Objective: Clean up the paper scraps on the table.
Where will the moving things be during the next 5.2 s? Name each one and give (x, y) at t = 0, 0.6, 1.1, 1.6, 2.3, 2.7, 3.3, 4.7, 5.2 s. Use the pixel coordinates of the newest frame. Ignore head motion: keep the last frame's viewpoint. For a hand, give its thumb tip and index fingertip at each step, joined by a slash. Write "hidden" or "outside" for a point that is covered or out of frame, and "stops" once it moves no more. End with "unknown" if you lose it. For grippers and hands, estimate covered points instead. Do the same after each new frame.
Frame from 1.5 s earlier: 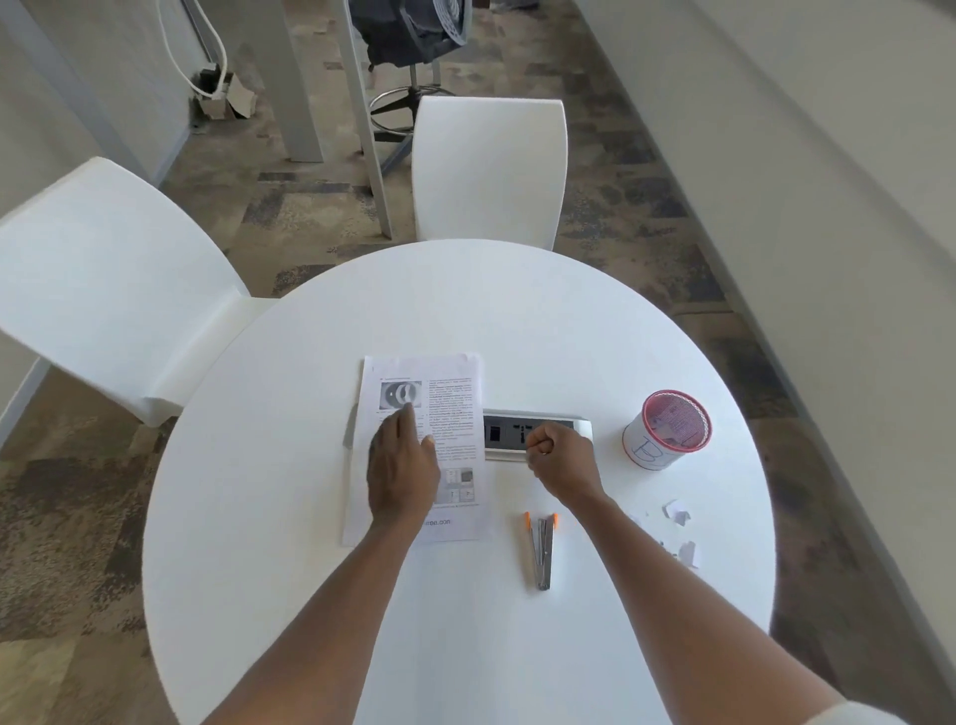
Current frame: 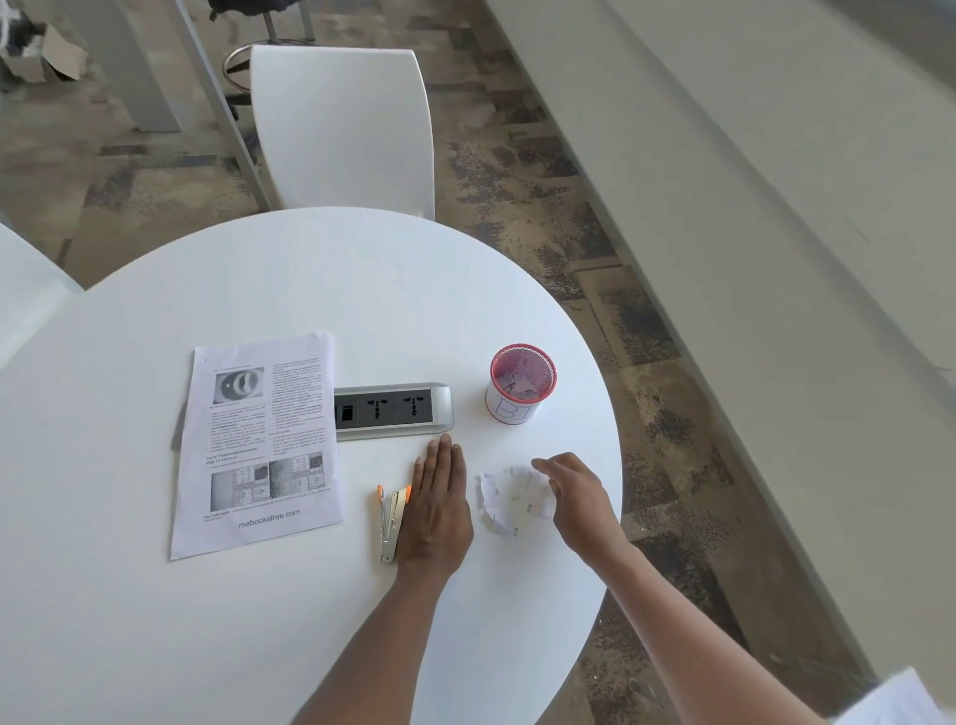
curled white paper scrap: (491, 502) (491, 502) (489, 458) (486, 420) (509, 370) hidden hidden hidden hidden
folded white paper scrap: (541, 495) (519, 490) (512, 502) (506, 514) (506, 514) (506, 514) (500, 510) (521, 371) hidden
right hand: (562, 494)/(537, 467) (521, 482)/(513, 459) (499, 492)/(496, 498) (501, 425)/(493, 425) (534, 384)/(513, 365) (502, 454)/(488, 437) (510, 525)/(499, 506) (541, 372)/(526, 368) (492, 433)/(477, 431)

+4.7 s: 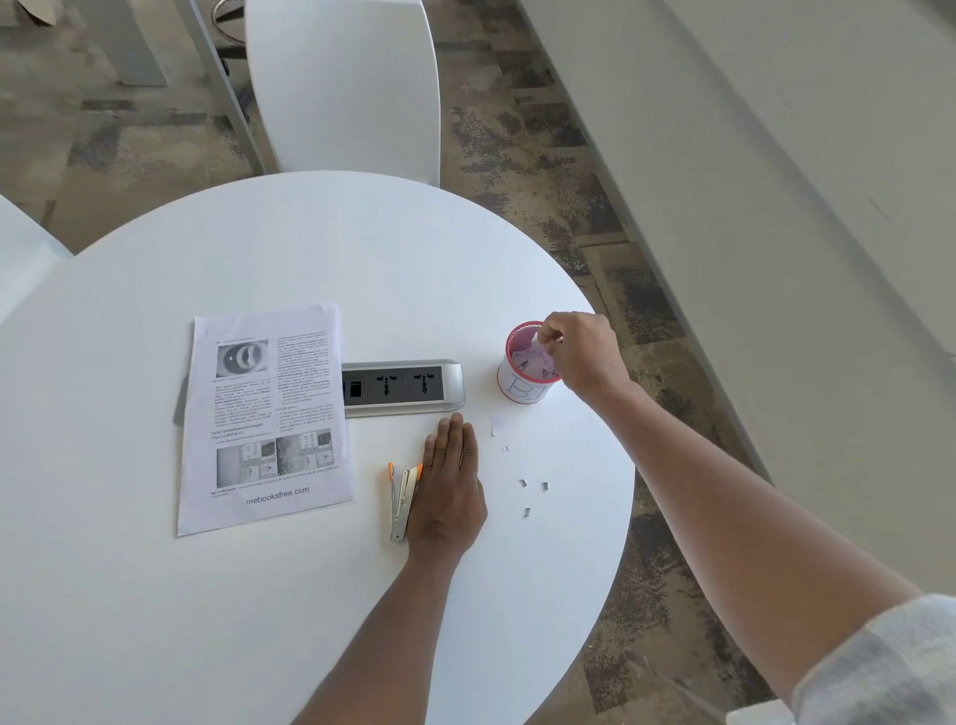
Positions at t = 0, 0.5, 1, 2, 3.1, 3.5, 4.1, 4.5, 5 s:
thin white paper sliver: (496, 425) (496, 425) (502, 432) (529, 347) hidden hidden hidden hidden hidden
tiny grey scrap: (523, 483) (523, 483) (523, 483) (523, 483) (523, 483) (522, 480) (520, 470) (534, 358) (539, 341)
right hand: (559, 351)/(544, 347) (508, 414)/(492, 411) (527, 450)/(504, 437) (538, 345)/(529, 347) (566, 491)/(547, 474) (542, 497)/(529, 495) (543, 477)/(522, 476) (552, 365)/(538, 361) (564, 350)/(541, 347)

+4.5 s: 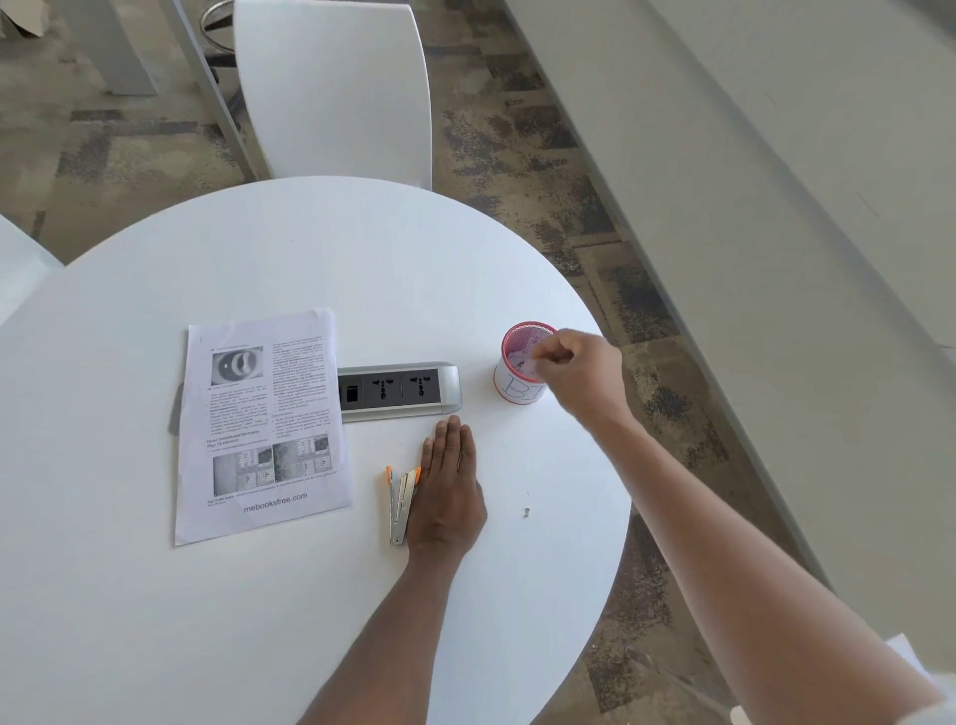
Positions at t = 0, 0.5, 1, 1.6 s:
tiny grey scrap: (526, 513) (526, 513) (526, 513) (522, 493)
right hand: (548, 364)/(534, 360) (560, 349)/(536, 347) (541, 511)/(529, 505) (522, 482)/(526, 486)

